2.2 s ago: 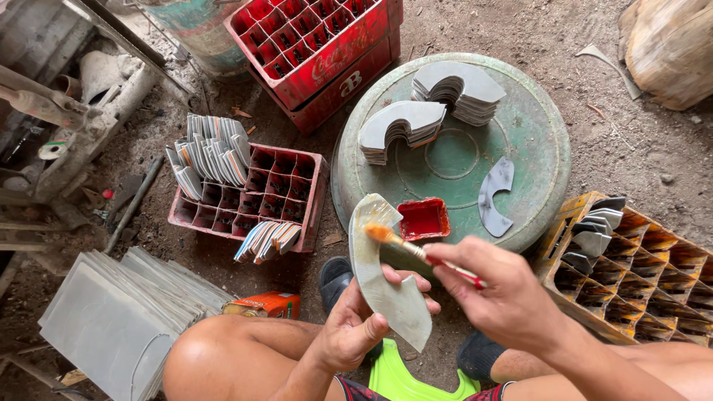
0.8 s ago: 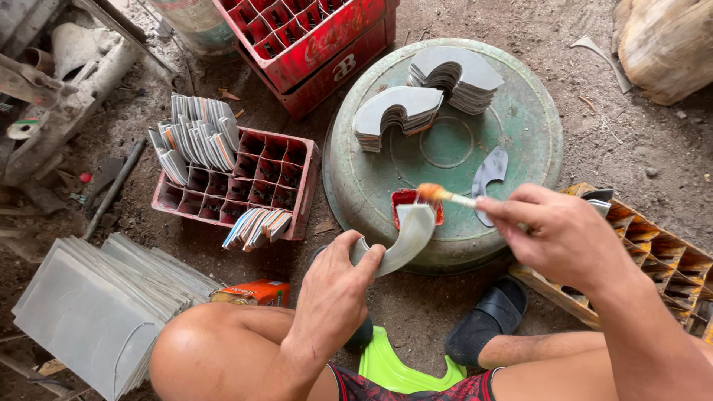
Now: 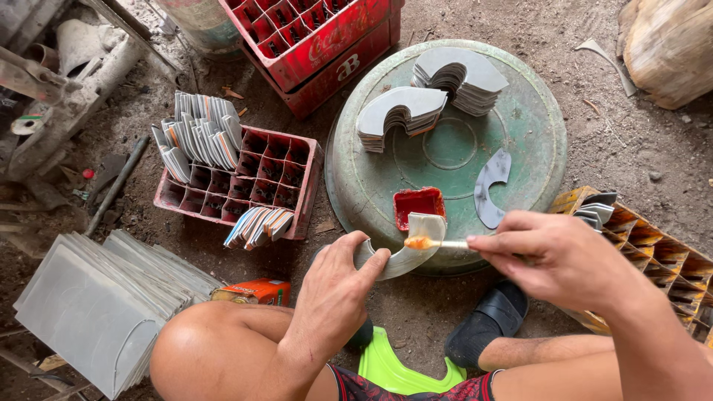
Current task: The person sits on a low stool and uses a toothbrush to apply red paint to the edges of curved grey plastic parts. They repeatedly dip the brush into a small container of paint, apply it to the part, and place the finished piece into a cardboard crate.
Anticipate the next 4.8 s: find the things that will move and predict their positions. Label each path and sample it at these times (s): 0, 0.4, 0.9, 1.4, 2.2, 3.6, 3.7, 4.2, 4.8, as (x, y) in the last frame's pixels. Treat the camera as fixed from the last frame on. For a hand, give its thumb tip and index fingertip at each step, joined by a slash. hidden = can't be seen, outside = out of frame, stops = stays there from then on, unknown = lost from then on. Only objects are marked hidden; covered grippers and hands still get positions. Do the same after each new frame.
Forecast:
toothbrush with orange-stained bristles: (459, 244) (450, 241) (480, 197) (449, 246) (605, 231) outside outside outside outside
pale grey curved plastic piece: (408, 256) (396, 251) (396, 244) (390, 252) (535, 287) (543, 265) (541, 265) (555, 268) (559, 268)
left hand: (356, 283)/(382, 248) (349, 278)/(374, 239) (344, 277)/(367, 239) (348, 277)/(368, 240) (468, 324)/(488, 251) (525, 269)/(508, 231) (526, 267)/(507, 230) (550, 273)/(520, 243) (535, 257)/(499, 232)
right hand: (486, 260)/(464, 240) (480, 256)/(457, 237) (498, 220)/(484, 201) (484, 261)/(460, 247) (573, 278)/(531, 225) outside outside outside outside

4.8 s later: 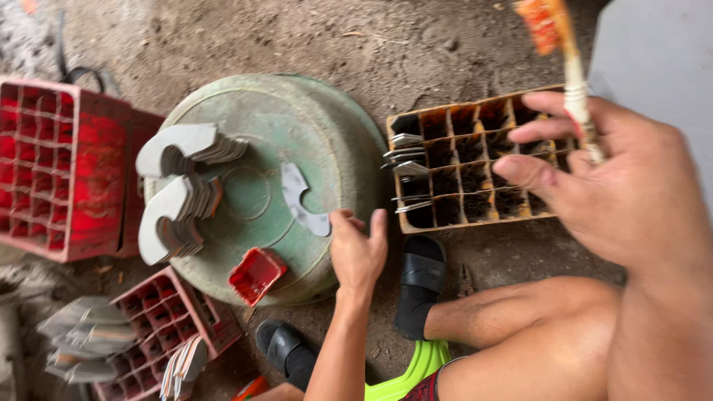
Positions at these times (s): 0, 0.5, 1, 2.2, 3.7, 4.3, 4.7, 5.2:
toothbrush with orange-stained bristles: (575, 84) (372, 165) (278, 245) (275, 275) (206, 334) (183, 306) (215, 364) (196, 326)
dark blue-grey curved plastic piece: (295, 203) (289, 202) (283, 329) (274, 319) (182, 391) (181, 386) (171, 393) (180, 391)
left hand: (380, 212)/(348, 212) (302, 217)/(292, 227) (298, 337)/(290, 336) (289, 325)/(286, 324) outside/(216, 387) outside/(219, 390) outside/(212, 399) outside/(220, 394)
right hand: (501, 163)/(530, 101) (388, 198)/(400, 167) (300, 244)/(282, 244) (282, 274)/(274, 268) (230, 338)/(200, 333) (204, 314)/(177, 304) (238, 357)/(207, 364) (220, 330)/(193, 323)

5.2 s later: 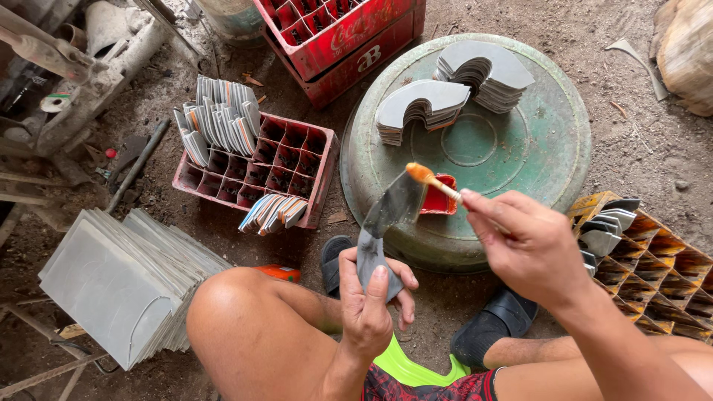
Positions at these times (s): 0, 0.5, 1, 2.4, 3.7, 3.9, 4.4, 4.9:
toothbrush with orange-stained bristles: (459, 197) (429, 232) (425, 252) (463, 181) (498, 187) (505, 178) (462, 197) (438, 227)
dark blue-grey curved plastic piece: (379, 225) (385, 236) (385, 232) (370, 226) (430, 224) (427, 220) (419, 212) (414, 205)
left hand: (377, 267)/(379, 256) (332, 300)/(381, 261) (326, 295)/(376, 261) (336, 269)/(364, 266) (395, 269)/(388, 233) (394, 268)/(387, 232) (392, 261)/(382, 224) (389, 261)/(379, 223)
right hand: (472, 219)/(466, 194) (456, 255)/(432, 231) (450, 271)/(429, 251) (483, 207)/(470, 182) (522, 213)/(507, 188) (526, 207)/(516, 179) (484, 223)/(467, 195) (467, 252)/(445, 226)

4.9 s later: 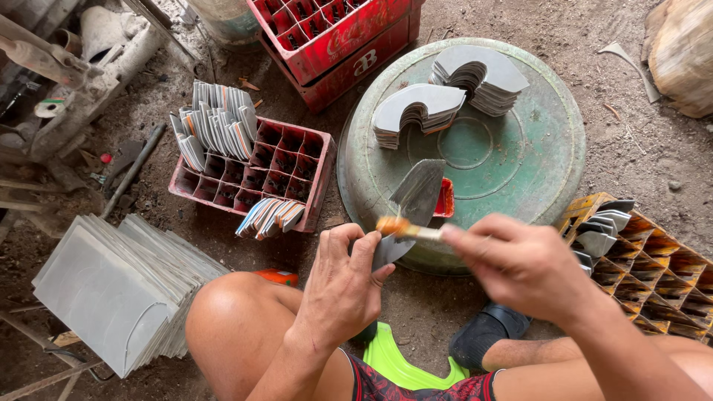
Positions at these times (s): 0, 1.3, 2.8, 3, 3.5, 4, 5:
toothbrush with orange-stained bristles: (435, 234) (445, 217) (427, 274) (418, 273) (447, 210) (457, 203) (452, 216)
dark blue-grey curved plastic piece: (410, 212) (388, 198) (423, 258) (416, 261) (399, 247) (389, 265) (382, 263)
left hand: (386, 267)/(376, 231) (368, 258)/(331, 206) (374, 284)/(393, 256) (389, 276)/(377, 216) (415, 283)/(416, 246) (387, 307)/(414, 276) (385, 307)/(409, 280)
right hand: (463, 258)/(441, 233) (467, 246)/(447, 218) (437, 302)/(428, 262) (435, 289)/(432, 262) (457, 245)/(459, 214) (470, 221)/(468, 196) (464, 234)/(459, 213)

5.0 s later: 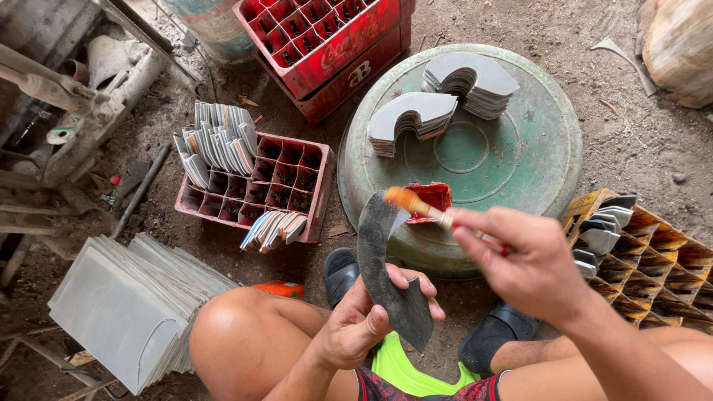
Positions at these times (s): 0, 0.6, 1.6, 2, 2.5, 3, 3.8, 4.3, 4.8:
toothbrush with orange-stained bristles: (444, 219) (422, 244) (461, 219) (462, 248) (473, 211) (467, 250) (473, 252) (470, 222) (489, 200)
dark blue-grey curved plastic piece: (377, 271) (376, 271) (406, 260) (400, 261) (405, 258) (407, 265) (411, 270) (401, 257) (398, 253)
left hand: (381, 314)/(405, 285) (386, 316)/(405, 284) (384, 287)/(385, 254) (380, 280)/(382, 250) (375, 282)/(384, 252) (377, 285)/(388, 254) (377, 287)/(394, 258) (379, 283)/(383, 252) (373, 283)/(377, 250)
right hand: (457, 237)/(451, 216) (441, 260)/(432, 238) (481, 233)/(472, 218) (481, 257)/(470, 243) (485, 221)/(480, 210) (484, 255)/(479, 243) (490, 256)/(480, 242) (487, 235)/(481, 221) (500, 215)/(495, 201)

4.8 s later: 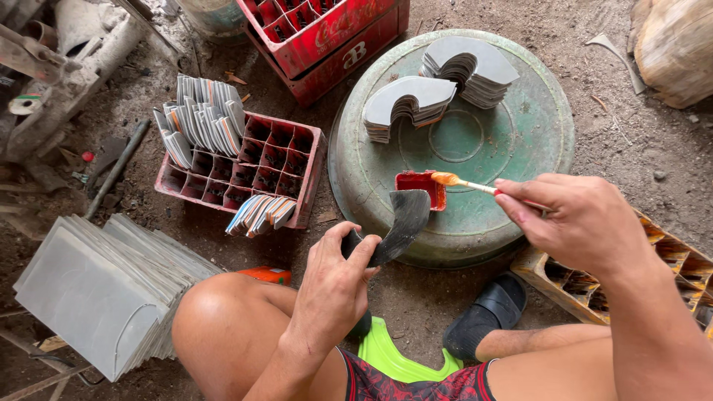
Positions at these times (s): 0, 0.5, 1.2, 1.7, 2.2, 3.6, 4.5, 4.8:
toothbrush with orange-stained bristles: (490, 189) (474, 213) (592, 212) outside outside outside outside (660, 197)
dark blue-grey curved plastic piece: (396, 239) (393, 241) (505, 276) (597, 307) (534, 277) (527, 276) (544, 276) (544, 276)
left hand: (368, 270)/(375, 236) (369, 270)/(376, 237) (468, 321)/(486, 249) (539, 310)/(548, 281) (516, 277)/(511, 269) (547, 291)/(519, 273) (460, 226)/(436, 224) (384, 98)/(372, 76)
right hand: (501, 205)/(496, 191) (495, 224)/(487, 209) (555, 276)/(518, 212) outside/(691, 245) outside outside (712, 265)/outside (610, 229)/(628, 192)

